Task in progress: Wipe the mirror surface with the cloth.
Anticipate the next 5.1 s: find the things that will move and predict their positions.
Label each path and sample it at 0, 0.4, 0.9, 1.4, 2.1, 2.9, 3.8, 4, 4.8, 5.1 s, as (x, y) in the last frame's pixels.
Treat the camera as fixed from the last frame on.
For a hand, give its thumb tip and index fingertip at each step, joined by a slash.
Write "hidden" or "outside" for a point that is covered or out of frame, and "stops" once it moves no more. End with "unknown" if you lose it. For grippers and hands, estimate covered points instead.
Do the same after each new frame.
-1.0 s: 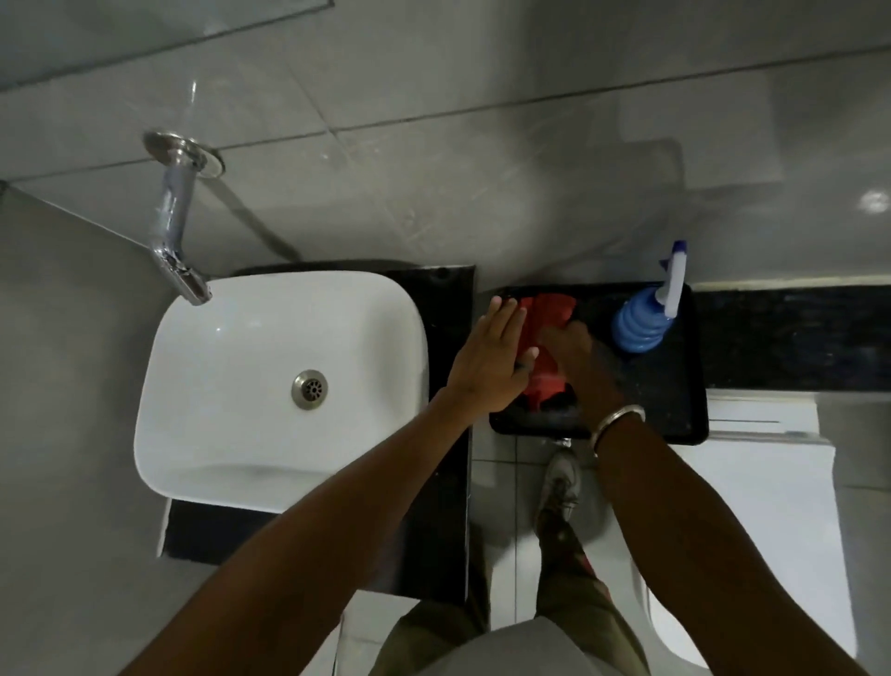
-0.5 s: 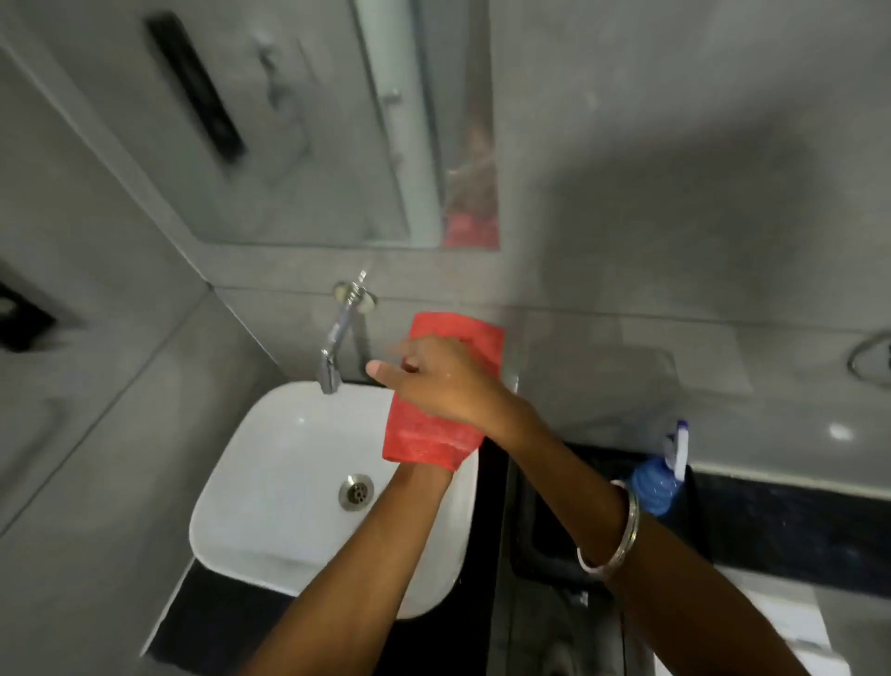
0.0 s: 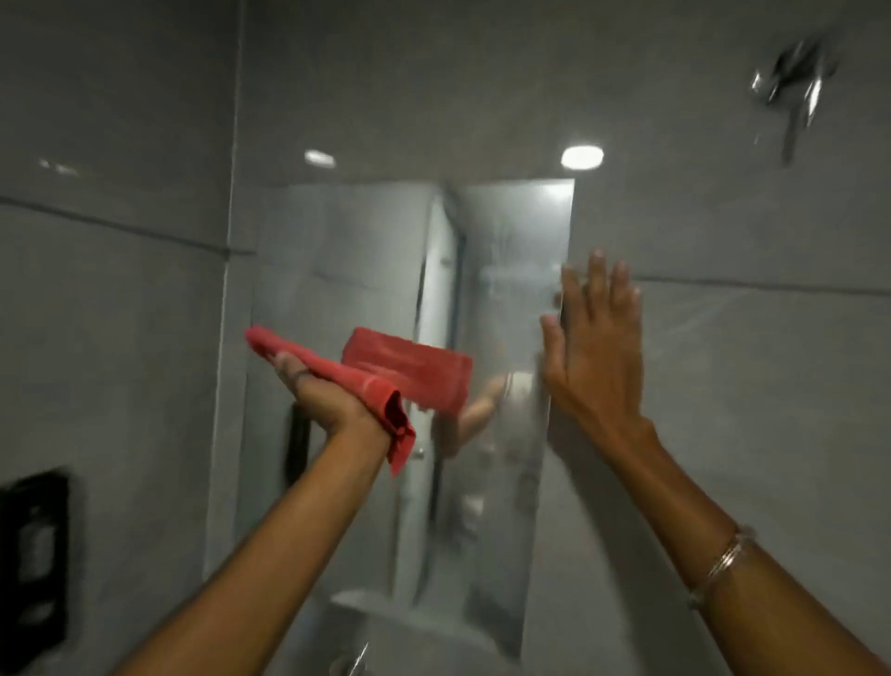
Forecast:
red cloth: (345, 382) (385, 261) (511, 223) (491, 385) (466, 630) (491, 286) (325, 242) (282, 240) (247, 521) (305, 546)
left hand: (286, 347)/(291, 330) (407, 226)/(372, 191) (555, 243)/(583, 190) (531, 424)/(567, 391) (490, 662)/(531, 657) (529, 321)/(567, 281) (353, 217)/(339, 175) (302, 212)/(282, 175) (271, 507)/(257, 467) (326, 524)/(304, 498)
right hand: (547, 324)/(571, 276) (587, 268)/(616, 215) (602, 270)/(634, 217) (588, 350)/(606, 302) (575, 515)/(584, 459) (585, 328)/(599, 278) (401, 243)/(415, 192) (377, 257)/(391, 207) (354, 472)/(359, 424) (429, 487)/(436, 439)

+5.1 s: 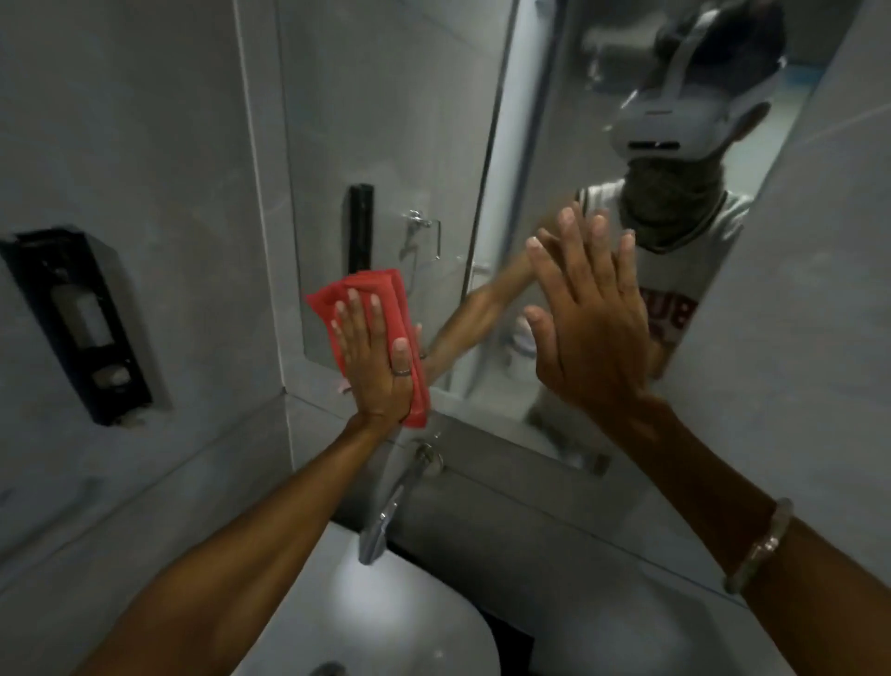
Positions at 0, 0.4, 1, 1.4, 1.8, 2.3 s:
red cloth: (372, 346) (587, 411) (325, 20) outside (704, 98) (541, 485)
left hand: (394, 326)/(367, 296) (654, 424)/(652, 366) outside outside (758, 147)/(863, 37) (551, 503)/(599, 494)
right hand: (530, 295)/(546, 233) (691, 293)/(716, 213) (695, 114)/outside outside outside (785, 393)/(801, 321)

